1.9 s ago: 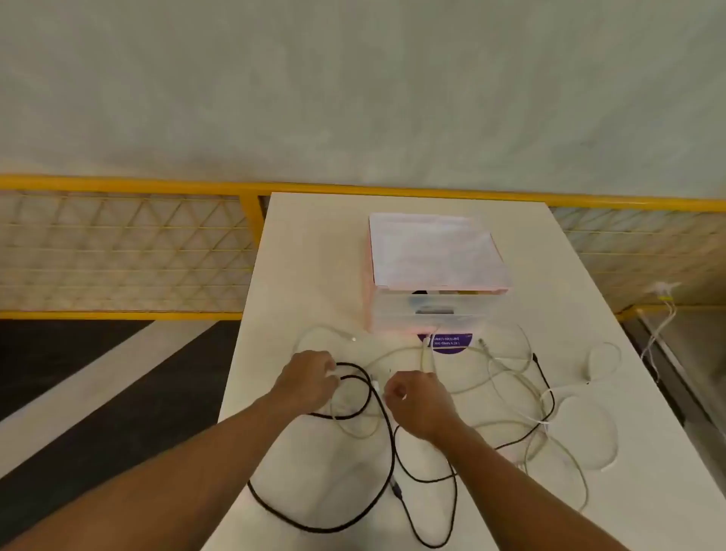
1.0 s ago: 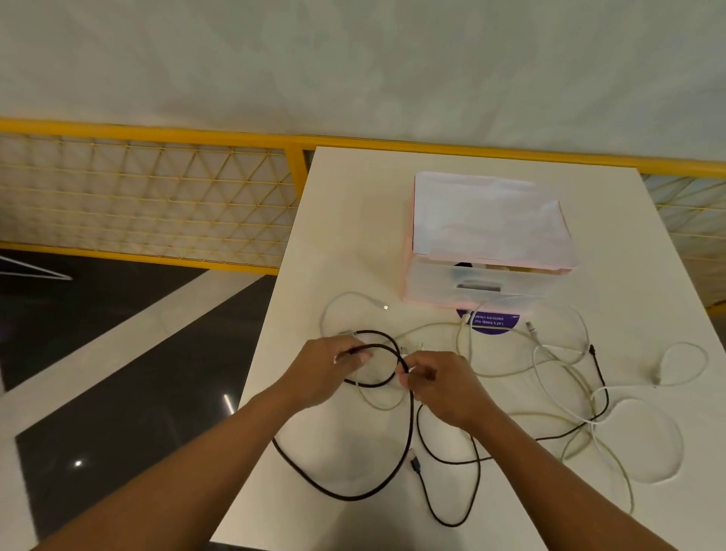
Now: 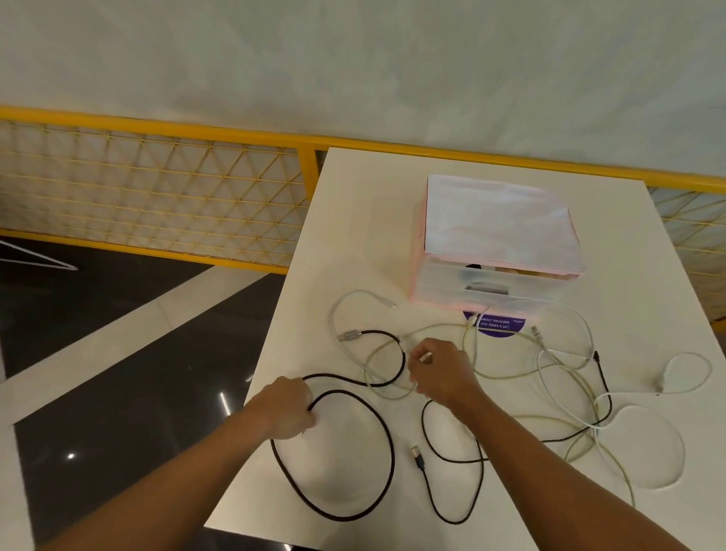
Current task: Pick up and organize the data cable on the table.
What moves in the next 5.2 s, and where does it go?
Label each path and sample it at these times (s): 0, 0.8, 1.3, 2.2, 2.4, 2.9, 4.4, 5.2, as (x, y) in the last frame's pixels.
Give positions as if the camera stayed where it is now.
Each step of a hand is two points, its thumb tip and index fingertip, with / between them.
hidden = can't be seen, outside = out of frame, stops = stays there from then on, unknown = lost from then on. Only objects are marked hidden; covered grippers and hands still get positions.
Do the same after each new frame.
thick black cable: (335, 437) (331, 430) (332, 430) (322, 416) (317, 417) (315, 416) (344, 411) (416, 391)
short pale grey cable: (338, 307) (338, 307) (347, 307) (336, 299) (327, 305) (319, 314) (489, 318) (575, 277)
left hand: (316, 414)/(297, 423) (338, 334)/(346, 342) (318, 328)/(330, 336) (333, 308)/(339, 328) (318, 313)/(331, 322) (309, 323)/(321, 327) (430, 259)/(436, 272) (469, 256)/(440, 296)
right hand: (413, 362)/(410, 365) (377, 341)/(375, 333) (394, 355)/(395, 354) (314, 346)/(319, 347) (331, 345)/(325, 349) (347, 358)/(348, 354) (433, 331)/(417, 353) (506, 277)/(487, 301)

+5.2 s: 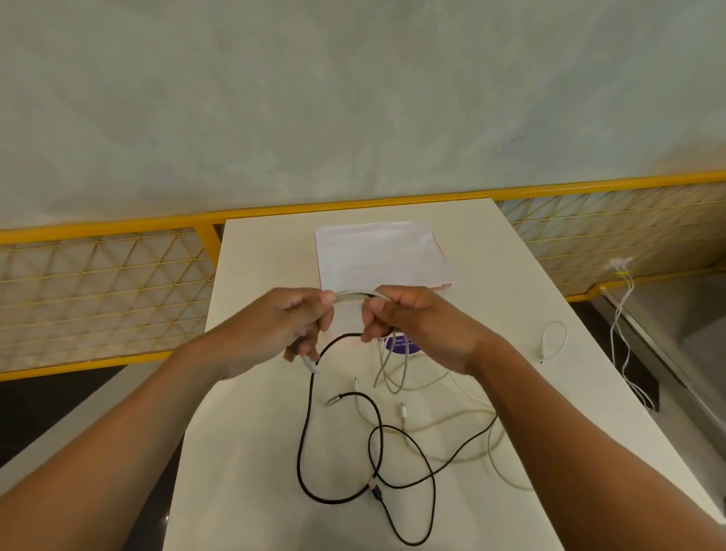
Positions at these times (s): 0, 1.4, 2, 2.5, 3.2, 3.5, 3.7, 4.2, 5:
thick black cable: (306, 420) (230, 440) (232, 464) (250, 467) (282, 454) (297, 435) (316, 423) (361, 416) (367, 412)
short pale grey cable: (352, 295) (326, 339) (323, 388) (337, 387) (363, 372) (379, 320) (395, 350) stops
long beige cable: (454, 418) (439, 393) (385, 433) (392, 434) (446, 420) (462, 445) (469, 438) (462, 415) (467, 398)
left hand: (333, 293)/(323, 331) (262, 310)/(276, 326) (299, 314)/(321, 329) (318, 302)/(336, 305) (347, 285)/(358, 282) (358, 290)/(362, 287) (375, 287)/(373, 301) (336, 297)/(332, 323) (368, 266)/(366, 301)
right hand: (374, 302)/(366, 325) (384, 306)/(367, 316) (307, 342)/(302, 347) (307, 325)/(320, 328) (375, 333)/(381, 333) (362, 376)/(369, 368) (376, 335)/(402, 306) (387, 325)/(385, 335) (429, 358)/(428, 334)

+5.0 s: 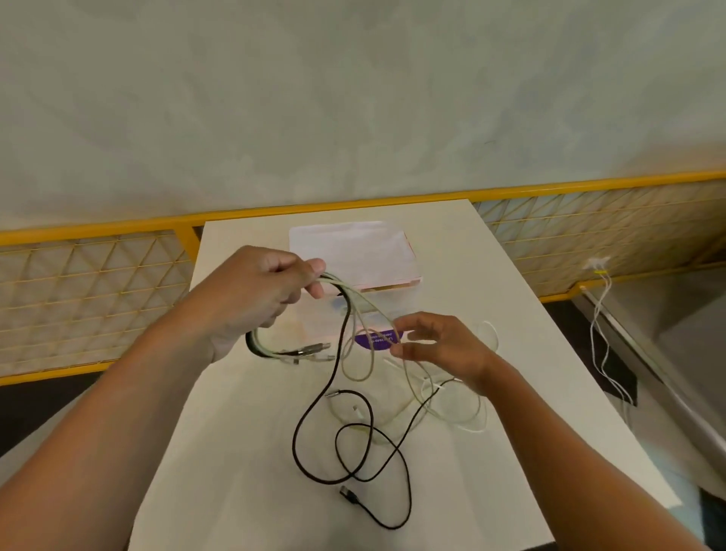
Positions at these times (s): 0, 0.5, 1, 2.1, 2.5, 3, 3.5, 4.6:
thick black cable: (318, 398) (324, 399) (330, 392) (305, 422) (297, 429) (307, 417) (313, 398) (300, 417)
short pale grey cable: (349, 341) (346, 346) (355, 340) (357, 341) (321, 333) (340, 334) (342, 344) (313, 334)
long beige cable: (408, 381) (413, 388) (412, 378) (395, 380) (367, 332) (373, 411) (389, 384) (398, 389)
thin white cable: (476, 403) (476, 403) (489, 402) (433, 361) (409, 356) (384, 337) (388, 339) (413, 380)
left hand: (319, 258)/(319, 292) (313, 282)/(311, 307) (332, 311)/(329, 323) (349, 310)/(356, 315) (349, 303)/(352, 307) (333, 323)/(328, 328) (317, 321)/(314, 333) (332, 307)/(341, 313)
right hand: (391, 349)/(391, 328) (489, 378)/(478, 373) (491, 361)/(501, 350) (412, 292)/(408, 308) (312, 366)/(316, 385) (335, 378)/(331, 380) (436, 372)/(426, 357) (357, 352)/(353, 357)

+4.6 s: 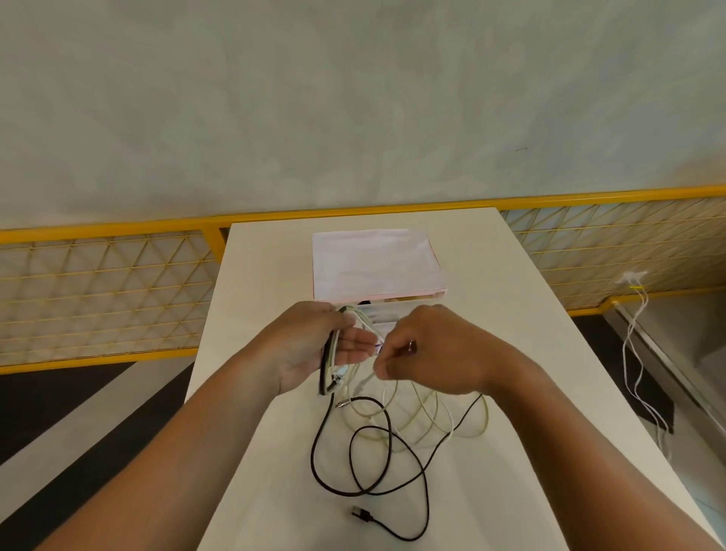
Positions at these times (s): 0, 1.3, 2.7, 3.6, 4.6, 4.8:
thick black cable: (318, 432) (377, 395) (385, 343) (360, 357) (338, 371) (342, 374)
thin black cable: (421, 470) (421, 470) (421, 470) (421, 470) (425, 457) (443, 469)
short pale grey cable: (335, 347) (387, 302) (394, 303) (370, 328) (353, 343) (354, 350)
long beige cable: (420, 409) (436, 406) (445, 345) (402, 374) (393, 382) (391, 383)
thin white cable: (437, 403) (409, 338) (467, 304) (418, 331) (395, 327) (393, 329)
left hand: (354, 319)/(364, 326) (354, 269)/(348, 283) (313, 257)/(309, 272) (334, 246)/(331, 261) (317, 241)/(313, 258) (313, 248)/(309, 264)
right hand: (379, 368)/(374, 373) (411, 362)/(417, 365) (492, 308)/(510, 322) (397, 382)/(399, 365) (422, 417)/(441, 360) (443, 381)/(446, 347)

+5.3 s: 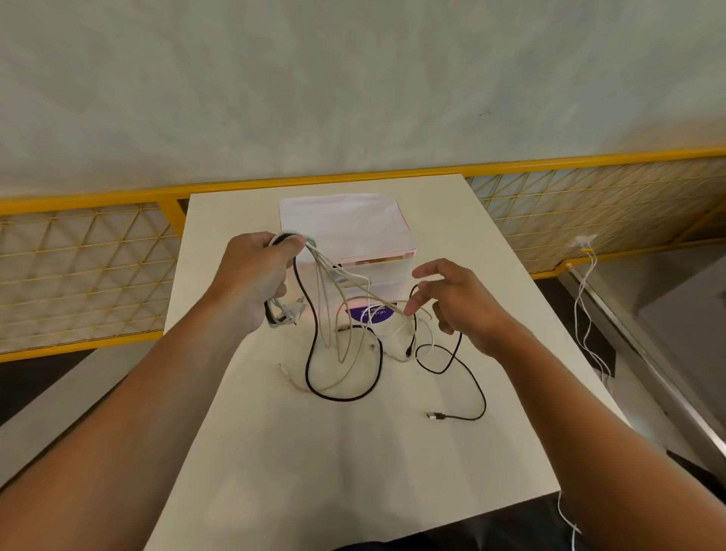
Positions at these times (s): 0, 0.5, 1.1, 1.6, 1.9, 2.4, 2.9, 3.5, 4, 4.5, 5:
thick black cable: (314, 335) (316, 343) (318, 355) (313, 367) (311, 363) (312, 352) (317, 368) (320, 377) (331, 337) (329, 296) (362, 314)
thin black cable: (451, 356) (458, 359) (448, 379) (441, 385) (434, 378) (405, 379) (448, 369) (476, 399) (517, 316) (499, 273) (458, 286)
short pale grey cable: (326, 312) (333, 310) (336, 312) (338, 319) (327, 314) (339, 312) (326, 301) (327, 314) (350, 323) (341, 289) (364, 251)
long beige cable: (357, 341) (358, 345) (365, 342) (364, 343) (360, 338) (357, 339) (356, 355) (362, 363) (378, 336) (380, 302) (392, 309)
thin white cable: (369, 295) (386, 306) (378, 304) (382, 311) (378, 300) (373, 294) (411, 356) (412, 357) (403, 327) (390, 308) (397, 321)
left hand: (301, 236)/(294, 253) (314, 250)/(309, 263) (322, 257)/(319, 265) (330, 271)/(331, 275) (330, 262)/(337, 272) (328, 237)/(337, 257) (337, 242)/(348, 255) (344, 259)/(356, 268) (364, 235)/(352, 259) (342, 171)/(333, 202) (334, 158)/(324, 187)
right hand: (428, 290)/(415, 277) (455, 277)/(441, 269) (456, 348)/(462, 360) (466, 422)/(460, 423) (452, 426)/(449, 425) (396, 352)/(389, 358) (354, 308)/(354, 303) (346, 299)/(352, 285) (361, 259)/(369, 243) (388, 275)/(388, 247) (345, 251)/(355, 264)

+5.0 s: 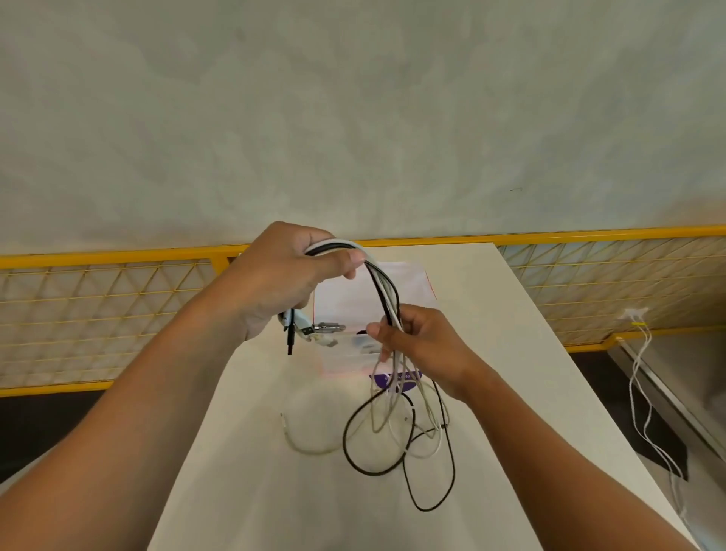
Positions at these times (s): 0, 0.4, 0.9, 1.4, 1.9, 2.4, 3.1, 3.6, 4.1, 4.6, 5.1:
thick black cable: (380, 392) (423, 348) (367, 359) (346, 365) (341, 364) (338, 375) (341, 368) (345, 351) (347, 345) stops
thin black cable: (442, 415) (474, 418) (467, 358) (469, 354) (431, 352) (426, 365) (417, 368) (404, 347) (400, 326) (418, 315) (415, 322)
short pale grey cable: (386, 329) (395, 319) (392, 312) (328, 352) (328, 346) (331, 358) (346, 351) (360, 335) (364, 329) (353, 322) (353, 325)
long beige cable: (408, 392) (458, 423) (453, 409) (437, 404) (438, 397) (429, 391) (356, 394) (356, 394) (356, 394) (415, 408) (442, 388)
thin white cable: (414, 403) (457, 400) (444, 343) (445, 346) (442, 358) (443, 390) (416, 392) (395, 360) (408, 350) (424, 306) (433, 304)
left hand: (361, 249)/(351, 272) (325, 245)/(318, 269) (317, 243)/(312, 264) (303, 237)/(300, 260) (289, 232)/(288, 246) (317, 259)/(309, 282) (315, 241)/(313, 259) (324, 205)/(325, 227) (323, 199)/(324, 221) (313, 200)/(313, 220) (306, 200)/(307, 218)
right hand: (368, 325)/(378, 337) (407, 354)/(424, 370) (442, 366)/(445, 368) (456, 361)/(459, 381) (497, 375)/(494, 381) (519, 326)/(509, 327) (514, 401)/(521, 387) (395, 386)/(403, 404) (403, 376)/(399, 377) (463, 363)/(456, 363) (503, 354)/(497, 364)

